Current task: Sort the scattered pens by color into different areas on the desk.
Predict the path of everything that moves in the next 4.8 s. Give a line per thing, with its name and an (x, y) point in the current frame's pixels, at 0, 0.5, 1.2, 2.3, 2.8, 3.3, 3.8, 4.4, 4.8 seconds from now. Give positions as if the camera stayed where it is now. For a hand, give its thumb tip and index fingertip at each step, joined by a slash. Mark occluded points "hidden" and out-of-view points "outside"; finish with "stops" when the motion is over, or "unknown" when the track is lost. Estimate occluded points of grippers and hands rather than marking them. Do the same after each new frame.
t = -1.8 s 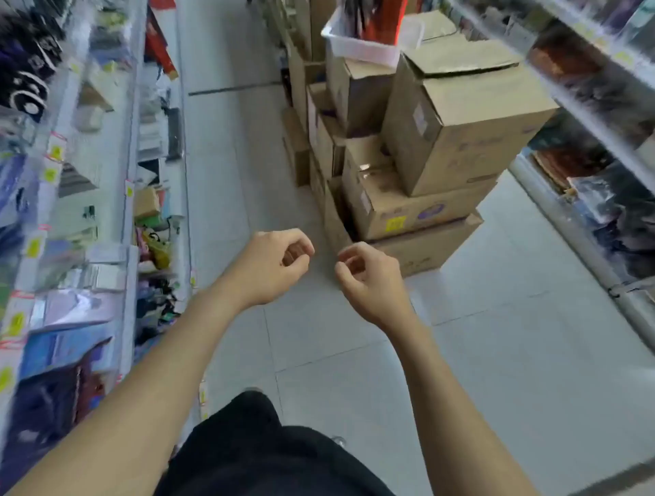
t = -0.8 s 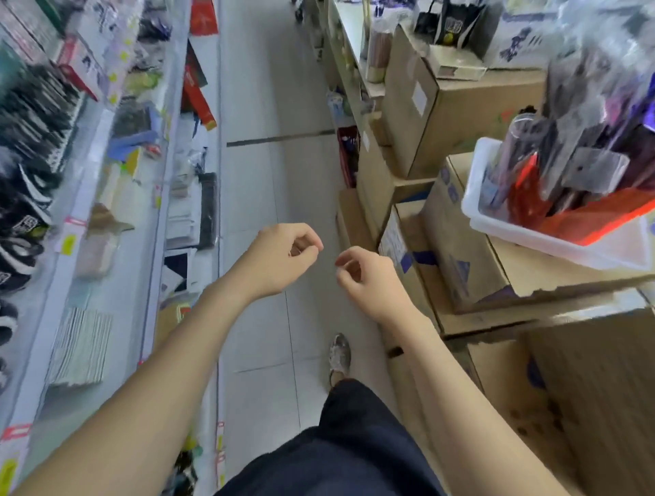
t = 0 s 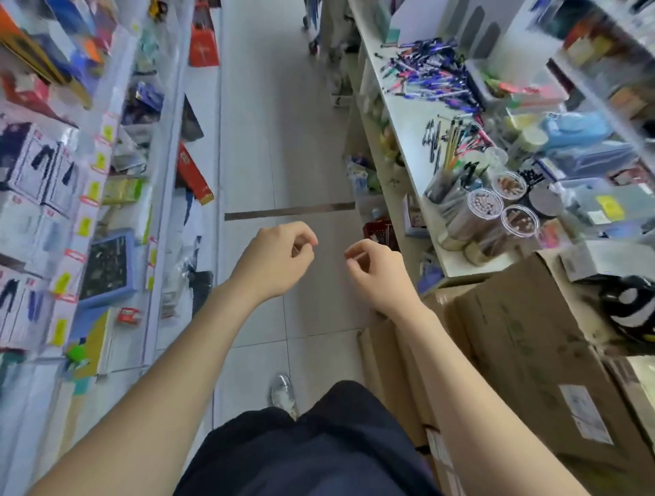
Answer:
clear pen with blue grip: hidden hidden hidden (472, 167) (472, 167) (472, 167) (472, 167) (472, 167) (460, 162)
black and white pens: hidden (430, 132) (430, 132) (430, 132) (430, 132) (430, 132) (430, 132) (439, 112) (431, 112)
left hand: (305, 246)/(316, 246) (318, 81)/(322, 84) outside (390, 52)/(392, 48) (395, 55)/(394, 57) (396, 66)/(397, 59) (408, 68)/(425, 57) (422, 98)/(439, 98) (428, 108)/(443, 118)
right hand: (353, 260)/(348, 258) (345, 114)/(342, 116) outside/(333, 4) (405, 68)/(412, 72) (401, 88)/(415, 94) (405, 89)/(423, 92) (422, 112)/(442, 114) (438, 111)/(448, 119) (459, 151)/(488, 154)

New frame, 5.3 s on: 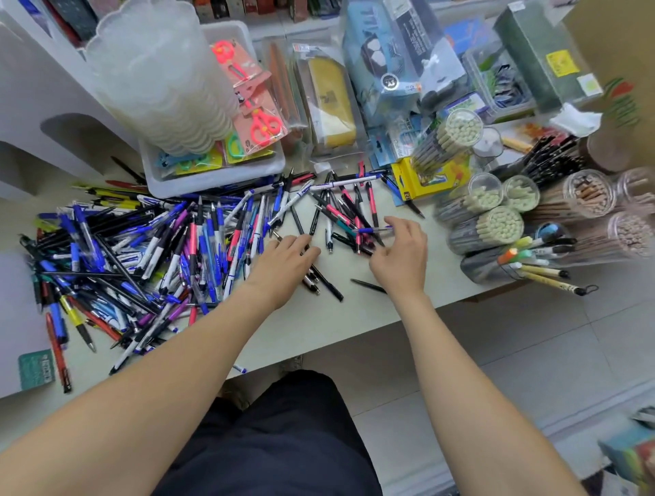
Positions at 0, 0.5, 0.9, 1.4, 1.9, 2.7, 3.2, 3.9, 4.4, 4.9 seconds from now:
small bunch of mixed pens: (346, 212) (351, 214) (346, 216) (342, 219) (335, 220) (335, 222) (337, 227) (338, 231) (348, 229) (347, 228)
thin black pen: (368, 285) (365, 268) (362, 256) (360, 241) (357, 252) (359, 260) (359, 260) (371, 285) (396, 204) hidden
clear pen with blue grip: (377, 230) (414, 253) (398, 280) (358, 267) (358, 267) (358, 267) (358, 267) (358, 267) (358, 267) (387, 289)
black and white pens: (309, 278) (305, 285) (297, 271) (311, 255) (314, 258) (309, 269) (309, 269) hidden hidden hidden
left hand: (283, 270)/(310, 248) (278, 274)/(304, 254) (302, 288)/(287, 267) (311, 276)/(305, 239) (300, 259)/(299, 215) (299, 219)/(299, 171) (295, 234)/(303, 198) (307, 250)/(280, 245) (311, 250)/(291, 243) (313, 251)/(321, 235)
right hand: (383, 251)/(387, 219) (378, 261)/(375, 240) (367, 253)/(382, 224) (367, 256)/(366, 240) (378, 210)/(387, 181) (373, 206)/(369, 189) (362, 179)/(366, 170) (363, 245)/(396, 216) (390, 215)/(396, 204) (342, 251)/(382, 205)

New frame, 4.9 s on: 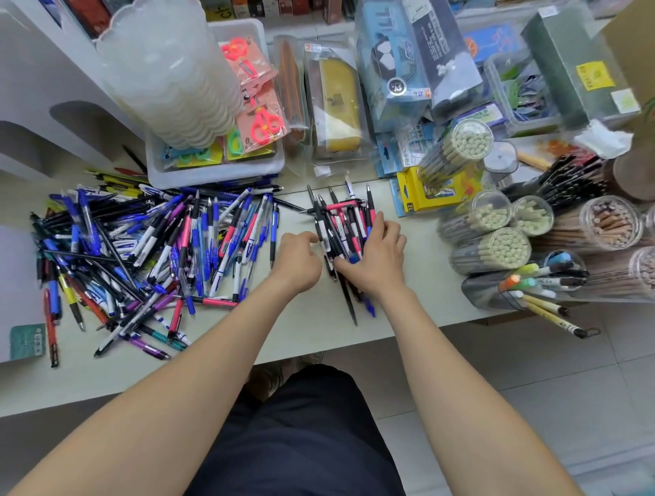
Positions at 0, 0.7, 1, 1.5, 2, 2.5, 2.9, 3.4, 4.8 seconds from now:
small bunch of mixed pens: (343, 235) (349, 232) (347, 230) (346, 235) (348, 233) (357, 229) (348, 228) (362, 231) (359, 233)
large pile of mixed pens: (145, 258) (145, 258) (145, 258) (145, 258) (145, 258) (145, 258) (145, 258) (145, 258) (167, 258)
left hand: (304, 255)/(316, 240) (303, 238)/(299, 248) (309, 287)/(296, 298) (323, 259)/(299, 256) (324, 242)/(304, 233) (325, 251)/(319, 226) (324, 268)/(325, 227) (246, 251)/(241, 220) (156, 208)/(136, 174)
right hand: (335, 258)/(382, 215) (357, 282)/(384, 243) (356, 269)/(360, 241) (365, 293)/(368, 272) (401, 242)/(434, 232) (410, 246)/(413, 234) (369, 243)/(378, 225) (313, 245)/(310, 220) (231, 232)/(249, 191)

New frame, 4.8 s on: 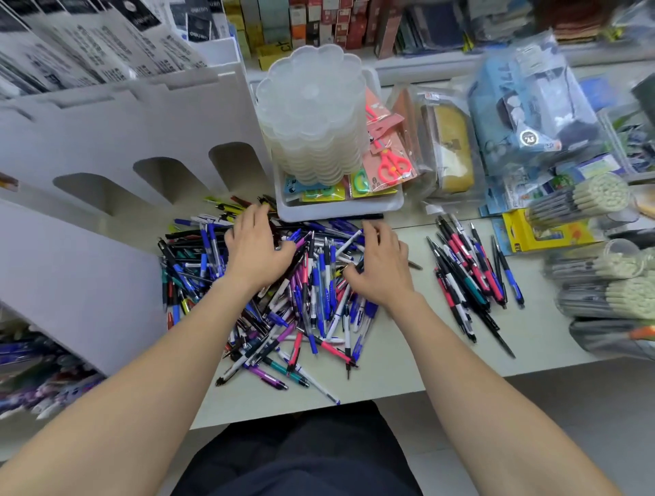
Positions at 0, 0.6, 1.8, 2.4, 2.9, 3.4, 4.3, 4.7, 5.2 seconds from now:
small bunch of mixed pens: (469, 274) (469, 274) (469, 274) (469, 274) (469, 274) (475, 265) (438, 273) (437, 274) (434, 276)
large pile of mixed pens: (276, 286) (275, 285) (278, 288) (267, 291) stops
left hand: (286, 241)/(265, 207) (286, 260)/(288, 220) (298, 261)/(273, 225) (377, 329)/(350, 277) (379, 332)/(383, 307) (380, 321)/(397, 307) (417, 304)/(413, 268) (395, 298)/(380, 275) (382, 279)/(384, 240)
right hand: (350, 266)/(365, 226) (360, 259)/(369, 239) (347, 262)/(351, 238) (404, 284)/(409, 265) (420, 287)/(425, 273) (446, 292)/(444, 279) (425, 301)/(471, 248) (420, 301)/(468, 254) (422, 318)/(473, 262)

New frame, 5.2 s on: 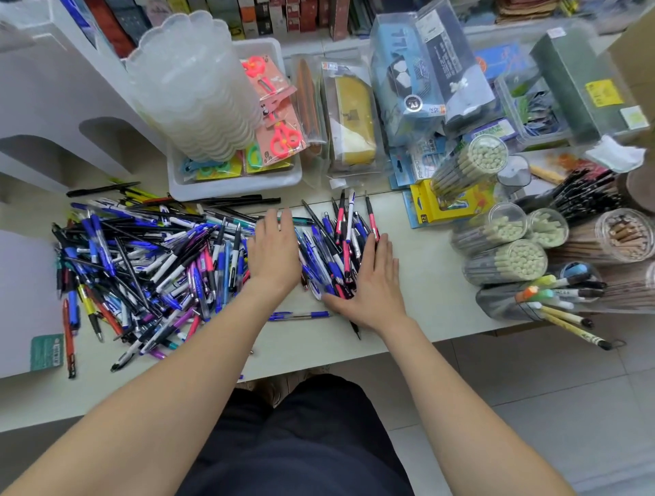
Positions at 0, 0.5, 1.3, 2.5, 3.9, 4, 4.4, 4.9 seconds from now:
large pile of mixed pens: (156, 271) (154, 267) (154, 276) (160, 266) (162, 266) (164, 266) (168, 260) (148, 259)
handful of blue and white pens: hidden hidden hidden hidden hidden hidden (235, 303) (275, 257)
left hand: (283, 255)/(284, 215) (265, 245)/(287, 228) (276, 283)/(276, 262) (183, 335)/(124, 341) (231, 337)/(169, 323) (227, 340)/(170, 313) (198, 331)/(177, 314) (174, 330)/(185, 321)
right hand: (321, 292)/(375, 234) (328, 283)/(372, 235) (347, 321)/(355, 323) (239, 321)/(264, 320) (263, 328)/(275, 301) (243, 330)/(269, 303) (266, 314)/(268, 303) (302, 274)/(307, 272)

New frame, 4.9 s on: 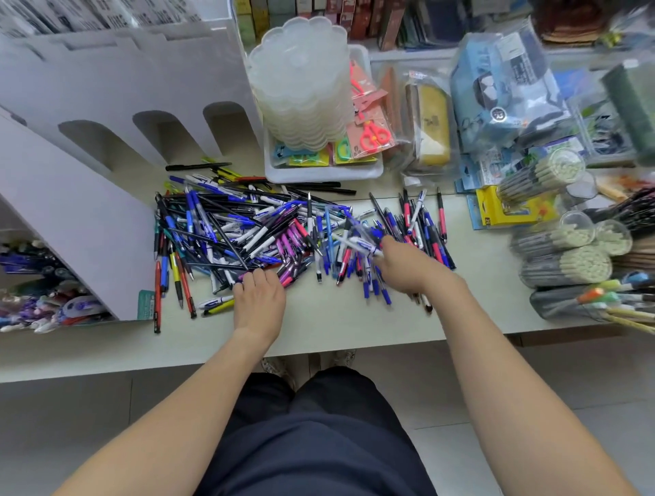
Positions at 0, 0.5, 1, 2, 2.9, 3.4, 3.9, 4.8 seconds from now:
small bunch of mixed pens: (412, 237) (411, 241) (411, 240) (402, 239) (407, 238) (412, 240) (399, 245) (402, 243)
yellow and black pen: (218, 307) (340, 313) (340, 313) (349, 299) (413, 220) (413, 220) (413, 220) hidden
handful of pink and dark pens: (291, 273) (327, 245) (367, 222) hidden hidden hidden hidden hidden
handful of blue and white pens: (360, 240) (380, 241) (388, 229) hidden hidden hidden hidden hidden
blue and black pens: hidden hidden hidden hidden (389, 195) (401, 192) (377, 170) (353, 253)
left hand: (260, 298)/(267, 292) (324, 265)/(312, 267) (377, 237)/(375, 244) (325, 305)/(324, 289) (388, 211)/(369, 195) (385, 204)/(382, 194) (381, 163)/(379, 181) (350, 265)/(333, 256)
right hand: (381, 259)/(385, 258) (390, 260)/(405, 238) (393, 280)/(396, 272) (385, 255)/(395, 240) (403, 252)/(417, 240) (400, 256)/(417, 240) (432, 241)/(457, 226) (376, 216)/(368, 199)

